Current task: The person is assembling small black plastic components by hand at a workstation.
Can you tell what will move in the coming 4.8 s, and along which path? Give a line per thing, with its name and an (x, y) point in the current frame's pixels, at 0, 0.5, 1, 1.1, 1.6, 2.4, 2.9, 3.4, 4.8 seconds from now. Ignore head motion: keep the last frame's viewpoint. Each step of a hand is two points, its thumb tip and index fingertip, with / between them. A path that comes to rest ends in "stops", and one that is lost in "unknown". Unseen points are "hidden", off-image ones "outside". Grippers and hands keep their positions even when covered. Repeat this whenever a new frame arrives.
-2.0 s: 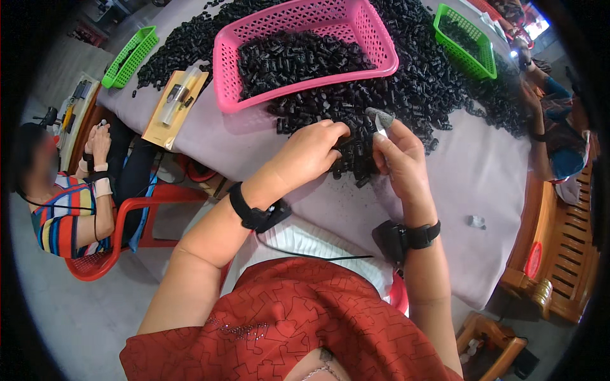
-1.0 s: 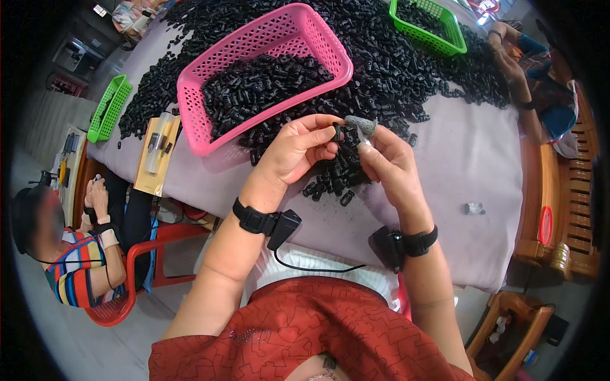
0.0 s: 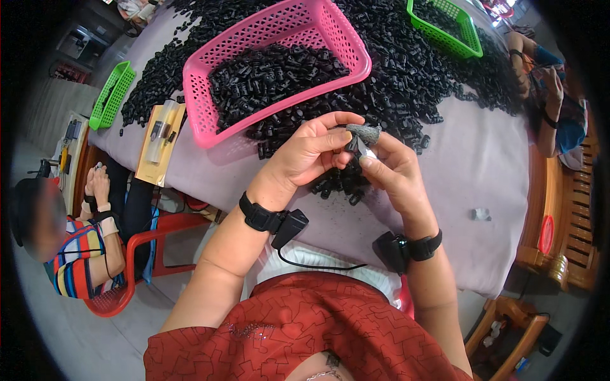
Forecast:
small trimming knife with white tape: (367, 154) (380, 143) (378, 143) (374, 145) (362, 159) (363, 160) (363, 160) (362, 159) (377, 142)
small black plastic part: (351, 144) (343, 129) (347, 127) (348, 129) (349, 141) (349, 143) (349, 143) (348, 144) hidden
left hand: (346, 131)/(362, 119) (337, 119)/(350, 112) (341, 121)/(354, 110) (340, 122)/(353, 110) (346, 127)/(358, 109) (346, 130)/(358, 110) unknown
right hand: (363, 159)/(356, 135) (373, 145)/(369, 127) (372, 147)/(366, 130) (370, 148)/(365, 125) (356, 165)/(352, 131) (358, 166)/(351, 135) (358, 165)/(351, 137) (358, 165)/(351, 135) (370, 144)/(366, 139)

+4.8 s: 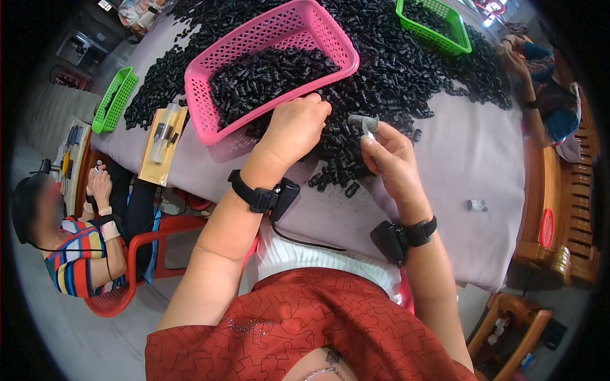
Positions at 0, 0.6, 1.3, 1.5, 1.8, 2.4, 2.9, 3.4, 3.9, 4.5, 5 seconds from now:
small trimming knife with white tape: (369, 135) (369, 135) (356, 144) (355, 147) (354, 147) (360, 141) (371, 131) (368, 133) (358, 145) (353, 148) (354, 150)
small black plastic part: hidden (329, 110) (337, 122) (339, 126) (341, 128) (343, 133) (337, 120) (332, 118) (338, 124) (340, 135) (341, 136)
left hand: (320, 121)/(325, 110) (334, 114)/(346, 108) (334, 112)/(343, 104) (335, 114)/(344, 103) (338, 118)/(349, 106) (340, 122)/(356, 113) (330, 112)/(340, 106) (323, 108)/(339, 105) (332, 116)/(344, 105) (339, 124)/(352, 112) (340, 122)/(353, 109)
right hand: (363, 137)/(359, 133) (363, 137)/(357, 132) (353, 147)/(349, 125) (350, 149)/(347, 127) (349, 151)/(345, 127) (353, 145)/(347, 135) (367, 133)/(361, 123) (363, 135)/(358, 128) (352, 148)/(348, 120) (351, 150)/(344, 128) (348, 154)/(344, 130)

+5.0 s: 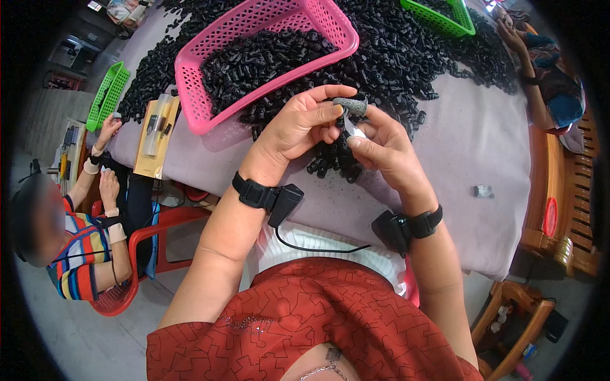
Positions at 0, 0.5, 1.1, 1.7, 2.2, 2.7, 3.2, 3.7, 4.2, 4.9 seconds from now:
small trimming knife with white tape: (356, 133) (360, 127) (359, 128) (383, 109) (370, 117) (372, 115) (357, 131) (357, 132) (356, 133) (369, 118)
small black plastic part: hidden hidden hidden hidden (349, 111) (331, 90) (342, 109) (343, 113) (342, 114) (340, 105)
left hand: (339, 104)/(353, 90) (340, 107)/(357, 93) (340, 106)/(355, 89) (280, 66)/(276, 50) (343, 116)/(344, 103) (331, 92)/(337, 85) (339, 99)/(346, 88) (340, 100)/(354, 89) (339, 102)/(354, 90) (335, 98)/(347, 92)
right hand: (349, 138)/(343, 112) (353, 133)/(345, 111) (352, 136)/(342, 110) (376, 109)/(370, 98) (363, 121)/(357, 101) (365, 118)/(360, 106) (352, 136)/(348, 101) (351, 138)/(347, 104) (352, 138)/(347, 104) (362, 120)/(357, 104)

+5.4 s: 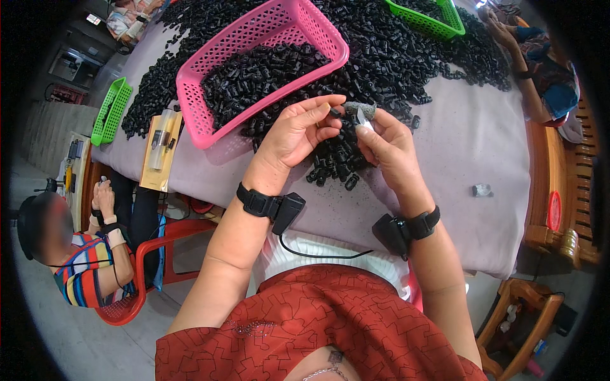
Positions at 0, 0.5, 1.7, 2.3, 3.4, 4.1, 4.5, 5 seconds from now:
small trimming knife with white tape: (365, 125) (359, 131) (353, 138) (352, 139) (351, 146) (352, 143) (359, 134) (369, 123)
small black plastic part: (335, 112) (334, 117) (336, 128) (336, 129) (334, 129) (335, 130) (339, 121) hidden
left hand: (325, 104)/(339, 97) (328, 106)/(339, 93) (335, 112)/(350, 97) (336, 112)/(350, 96) (335, 114)/(350, 96) (334, 116)/(349, 95) (339, 112)/(345, 95) (275, 69)/(274, 56)
right hand: (358, 127)/(354, 116) (352, 135)/(347, 108) (347, 145)/(341, 118) (347, 146)/(339, 119) (348, 151)/(338, 121) (347, 149)/(337, 121) (354, 139)/(346, 115) (364, 126)/(354, 104)

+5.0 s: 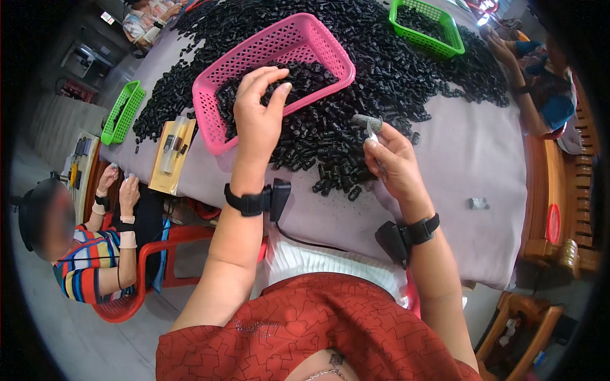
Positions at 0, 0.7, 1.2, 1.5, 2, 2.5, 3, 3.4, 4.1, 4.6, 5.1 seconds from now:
small trimming knife with white tape: (373, 138) (376, 136) (376, 136) (373, 135) (361, 148) (359, 149) (362, 146) (361, 148) (374, 138) stops
small black plastic part: hidden hidden hidden (350, 121) (345, 129) (347, 137) (350, 139) (348, 140) (343, 127) (344, 126) (348, 133)
left hand: (289, 85)/(288, 72) (346, 136)/(347, 128) (348, 146)/(350, 134) (347, 127)/(351, 119) (339, 123)/(349, 113) (341, 127)/(353, 117) (344, 131)/(357, 119) (344, 131)/(358, 119) (339, 123)/(353, 113) (334, 118)/(345, 113) (342, 125)/(352, 117)
right hand: (367, 141)/(360, 120) (371, 135)/(365, 127) (372, 134)/(366, 131) (371, 134)/(365, 130) (357, 149)/(352, 127) (356, 153)/(351, 120) (357, 150)/(349, 126) (356, 154)/(347, 125) (367, 139)/(360, 125) (372, 133)/(366, 126) (372, 134)/(365, 127)

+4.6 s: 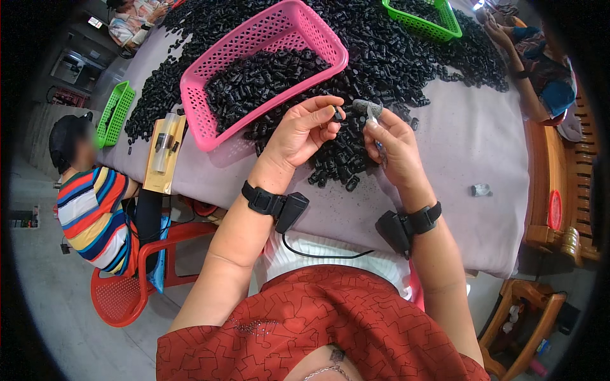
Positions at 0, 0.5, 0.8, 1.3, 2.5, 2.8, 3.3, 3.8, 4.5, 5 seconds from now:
small trimming knife with white tape: (373, 120) (372, 121) (372, 121) (371, 122) (368, 121) (359, 132) (355, 136) (358, 135) (372, 121) (366, 126)
small black plastic part: hidden hidden hidden hidden (339, 111) (338, 112) (342, 121) (344, 126) (334, 113) (340, 112)
left hand: (327, 106)/(338, 100) (335, 113)/(346, 104) (342, 120)/(350, 109) (335, 109)/(345, 106) (334, 107)/(341, 101) (331, 105)/(341, 98) (337, 112)/(348, 102) (339, 115)/(354, 106) (329, 104)/(340, 100) (332, 107)/(344, 99)
right hand: (368, 120)/(361, 113) (368, 121)/(361, 114) (368, 121)/(361, 114) (366, 121)/(360, 115) (366, 120)/(360, 121) (356, 131)/(350, 115) (352, 139)/(346, 118) (353, 138)/(343, 118) (367, 121)/(362, 117) (361, 126)/(355, 111)

